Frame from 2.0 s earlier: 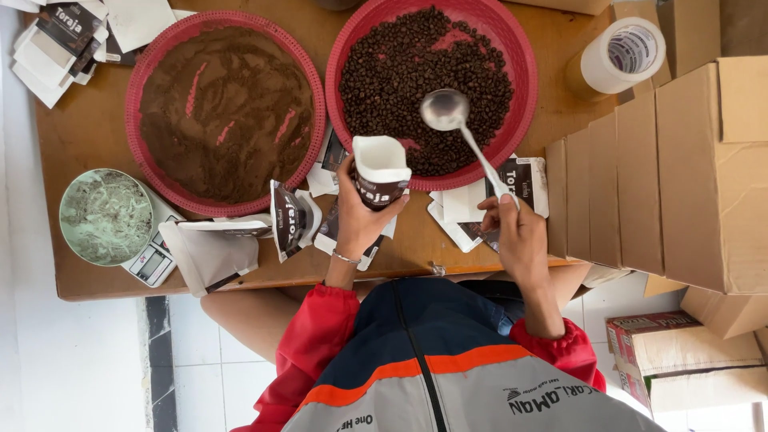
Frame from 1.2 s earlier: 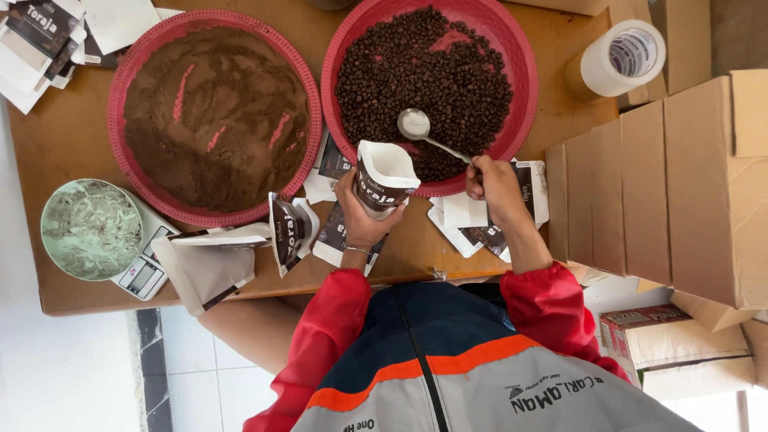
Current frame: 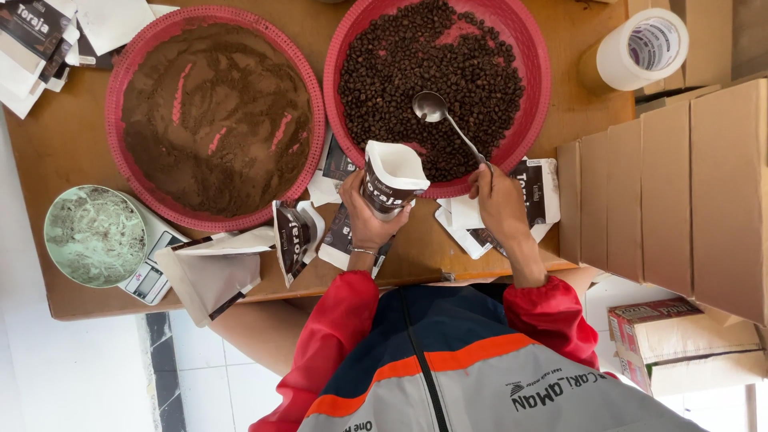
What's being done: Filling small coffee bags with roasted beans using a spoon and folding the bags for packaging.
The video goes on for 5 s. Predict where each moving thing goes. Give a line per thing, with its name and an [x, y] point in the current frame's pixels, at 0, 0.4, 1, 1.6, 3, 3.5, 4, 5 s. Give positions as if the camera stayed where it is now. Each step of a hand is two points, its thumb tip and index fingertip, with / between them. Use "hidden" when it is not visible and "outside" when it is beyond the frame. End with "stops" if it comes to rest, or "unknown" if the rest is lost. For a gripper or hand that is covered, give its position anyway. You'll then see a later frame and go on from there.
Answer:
metal spoon: [451, 122] [461, 128] [427, 141] [426, 124] [435, 115] [453, 142] [448, 154] [475, 68]
right hand: [484, 168]/[469, 187] [497, 172]/[479, 189] [476, 162]/[471, 184] [468, 146]/[463, 170] [479, 154]/[471, 185] [517, 197]/[502, 238] [512, 215]/[496, 251] [512, 112]/[491, 122]

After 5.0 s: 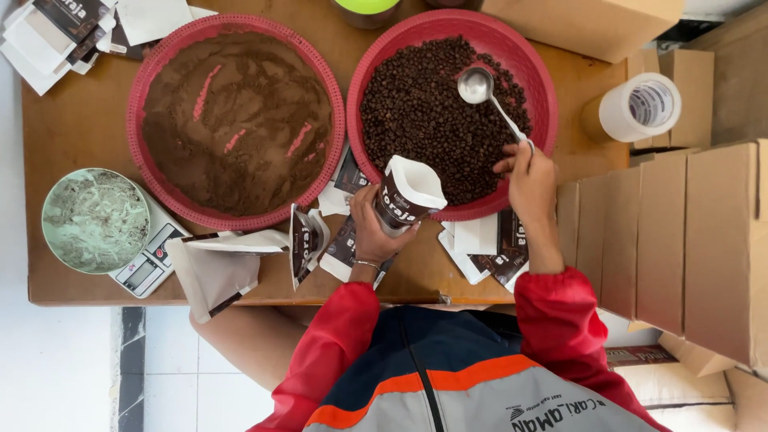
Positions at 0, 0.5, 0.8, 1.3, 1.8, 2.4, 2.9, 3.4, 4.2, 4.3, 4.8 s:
metal spoon: [492, 102] [441, 42] [436, 50] [461, 97] [488, 140] [507, 184] [514, 202] [515, 177] [425, 68] [422, 76] [449, 114]
right hand: [523, 145]/[502, 153] [478, 70]/[467, 86] [477, 77]/[475, 97] [506, 127]/[489, 144] [533, 194]/[507, 208] [546, 235]/[518, 247] [545, 252]/[518, 258] [544, 237]/[521, 231] [470, 92]/[458, 94] [468, 97]/[456, 100] [506, 144]/[485, 147]

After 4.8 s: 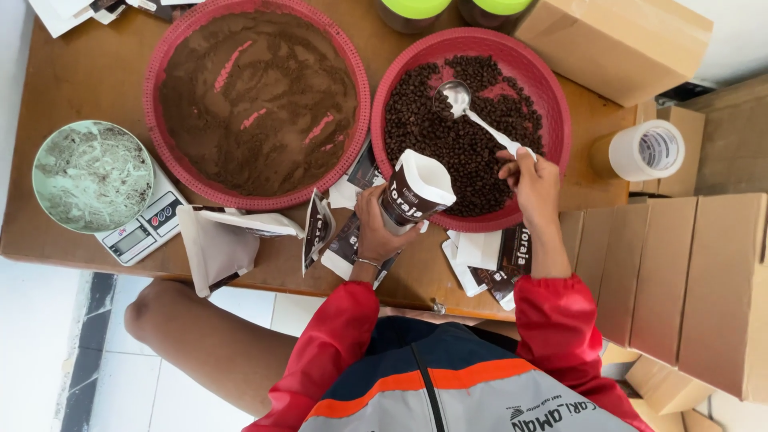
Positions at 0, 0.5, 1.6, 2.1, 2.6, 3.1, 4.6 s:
metal spoon: [472, 116] [521, 151] [533, 165] [529, 168] [526, 168] [522, 168] [480, 198]
brown and white Toraja coffee pouch: [416, 190] [416, 188] [433, 182] [432, 188] [436, 187] [441, 185] [391, 228]
left hand: [425, 223]/[388, 183] [426, 224]/[393, 183] [438, 214]/[404, 170] [440, 217]/[404, 164] [442, 217]/[415, 170] [441, 216]/[419, 174] [423, 239]/[388, 201]
right hand: [523, 154]/[502, 155] [565, 210]/[540, 204] [574, 225]/[546, 219] [571, 223]/[542, 222] [572, 224]/[543, 222] [579, 232]/[544, 230] [531, 242]/[511, 247]

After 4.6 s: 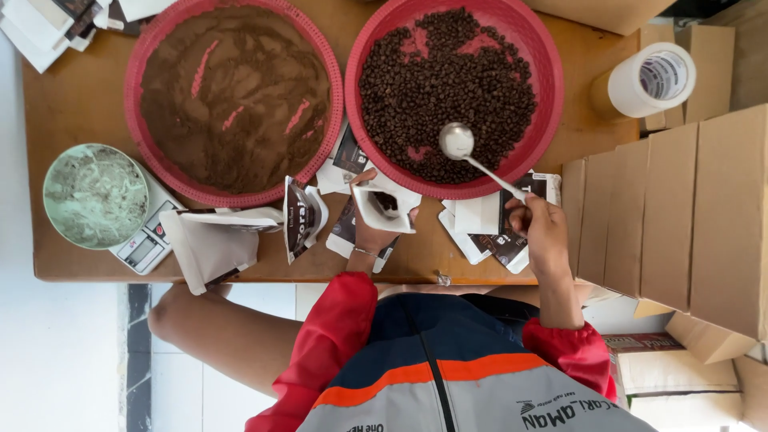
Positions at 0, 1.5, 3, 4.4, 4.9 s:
metal spoon: [470, 160] [502, 108] [478, 138] [465, 143] [467, 151]
right hand: [530, 197]/[509, 206] [531, 166]/[513, 168] [507, 186]/[483, 192] [501, 176]/[484, 187] [512, 187]/[501, 198]

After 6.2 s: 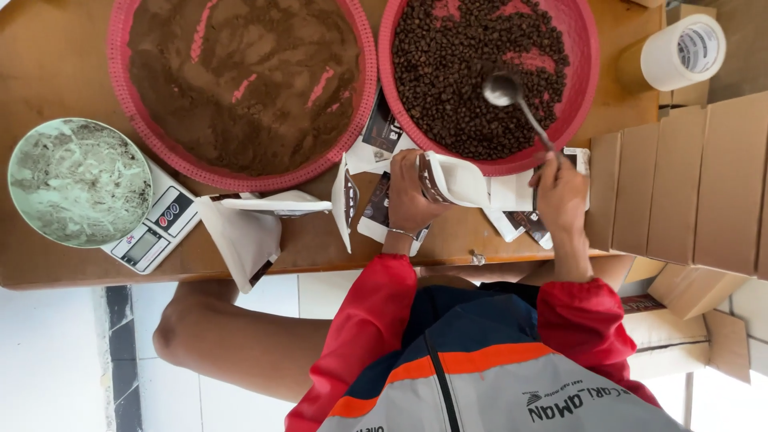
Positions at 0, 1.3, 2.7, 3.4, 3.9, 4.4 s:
metal spoon: [521, 104] [456, 99] [520, 136] [540, 135] [586, 125] [579, 121]
brown and white Toraja coffee pouch: [450, 181] [437, 182] [422, 182] [412, 183] stops
left hand: [466, 196]/[425, 153] [460, 192]/[422, 152] [455, 189]/[423, 157] [449, 191]/[418, 158] stops
right hand: [548, 159]/[533, 176] [500, 139]/[483, 155] [566, 172]/[546, 183] [584, 176]/[569, 184] [609, 167]/[584, 181] [600, 161]/[573, 182]

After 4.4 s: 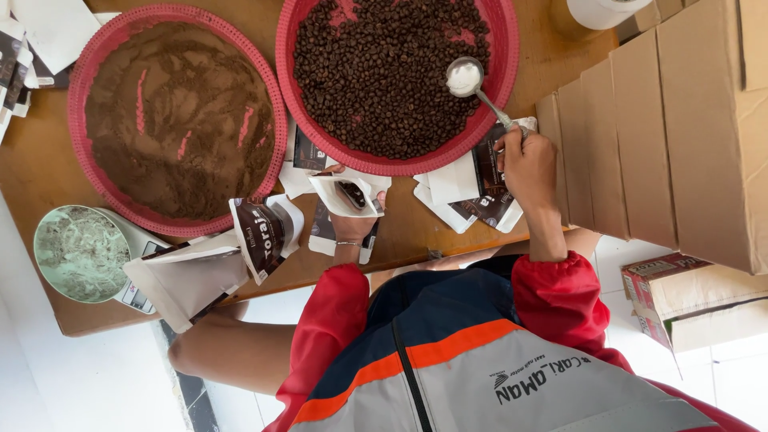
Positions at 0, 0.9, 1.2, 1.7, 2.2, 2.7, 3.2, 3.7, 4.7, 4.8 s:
metal spoon: [481, 96] [477, 101] [486, 94] [475, 74] [472, 75] [463, 83] [474, 101] [435, 107] [395, 89] [394, 89]
brown and white Toraja coffee pouch: [349, 194] [354, 194] [355, 193] [358, 192] [360, 192] [360, 193] [360, 193] [364, 193] [371, 192] [371, 191]
right hand: [515, 132]/[495, 159] [513, 134]/[492, 156] [523, 135]/[499, 160] [528, 136]/[498, 156] [523, 137]/[493, 156] [515, 140]/[488, 155] [524, 143]/[502, 160] [487, 134]/[470, 156] [454, 91]/[449, 104] [452, 91]/[447, 104]

